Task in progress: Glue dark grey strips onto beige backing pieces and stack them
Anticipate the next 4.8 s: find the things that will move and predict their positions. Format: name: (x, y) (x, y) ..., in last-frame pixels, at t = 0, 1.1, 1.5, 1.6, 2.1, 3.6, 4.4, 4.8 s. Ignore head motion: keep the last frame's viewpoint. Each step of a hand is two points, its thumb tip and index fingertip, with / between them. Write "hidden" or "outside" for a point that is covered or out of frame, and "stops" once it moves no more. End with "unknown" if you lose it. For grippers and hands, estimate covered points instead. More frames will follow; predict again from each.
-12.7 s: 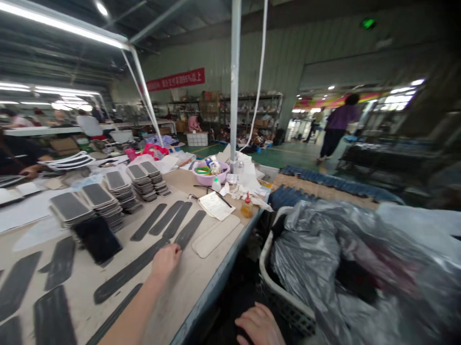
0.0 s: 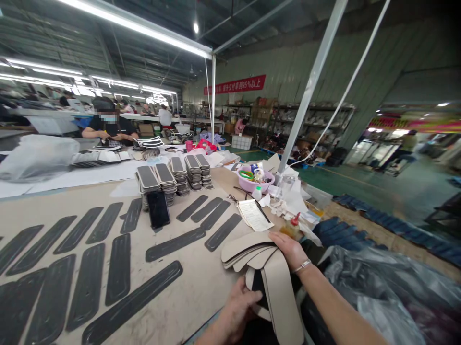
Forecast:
dark grey strip: (135, 301) (135, 301) (135, 301) (135, 301) (135, 301) (135, 301) (141, 296) (142, 327)
bundle of beige backing pieces: (258, 268) (253, 238) (252, 234) (251, 234) (250, 228) (247, 232) stops
beige backing piece: (282, 299) (275, 253) (275, 253) (274, 253) (268, 249) outside outside outside
left hand: (263, 294)/(261, 280) (264, 247)/(260, 227) (271, 246)/(267, 231) (269, 241)/(266, 230) (265, 230)/(262, 220) outside outside outside
right hand: (275, 247)/(267, 237) (270, 222)/(262, 215) (270, 222)/(263, 213) (271, 224)/(266, 217) (273, 258)/(284, 252) outside/(179, 319) outside/(183, 310) (193, 303)/(199, 282)

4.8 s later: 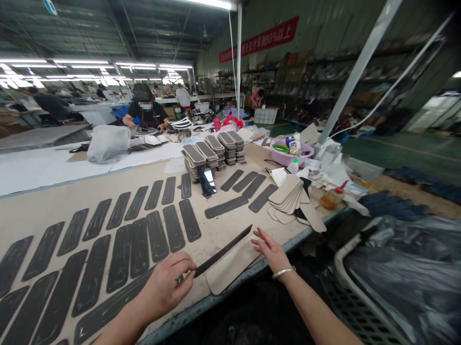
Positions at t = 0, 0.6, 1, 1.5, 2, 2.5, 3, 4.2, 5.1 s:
dark grey strip: (222, 252) (235, 290) (235, 263) (237, 261) (237, 260) (237, 260) (237, 260) (235, 259) (232, 257)
left hand: (191, 272)/(196, 272) (200, 301)/(201, 307) (204, 277)/(204, 287) (210, 274)/(209, 282) (211, 275)/(208, 282) (211, 276)/(208, 282) (211, 276)/(207, 282) (210, 292)/(218, 282) (211, 291)/(218, 285)
right hand: (259, 240)/(257, 230) (259, 251)/(255, 252) (263, 241)/(263, 243) (262, 239)/(264, 242) (263, 240)/(264, 243) (263, 240)/(264, 242) (262, 240)/(265, 242) (263, 240)/(265, 242) (216, 304)/(211, 269)

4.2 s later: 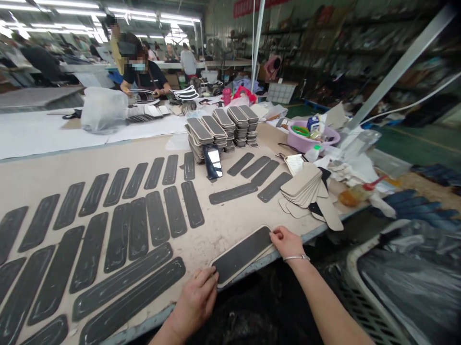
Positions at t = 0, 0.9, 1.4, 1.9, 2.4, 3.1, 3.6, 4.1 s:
left hand: (212, 286)/(221, 276) (213, 285)/(221, 279) (214, 283)/(221, 276) (211, 285)/(217, 280) (210, 286)/(221, 279) (214, 290)/(221, 281) (216, 288)/(221, 283) (221, 269)/(220, 257)
right hand: (272, 234)/(274, 236) (220, 303)/(215, 263) (253, 248)/(251, 225) (243, 260)/(239, 239) (236, 279)/(230, 254) (246, 262)/(245, 238) (258, 243)/(260, 226) (263, 238)/(267, 219)

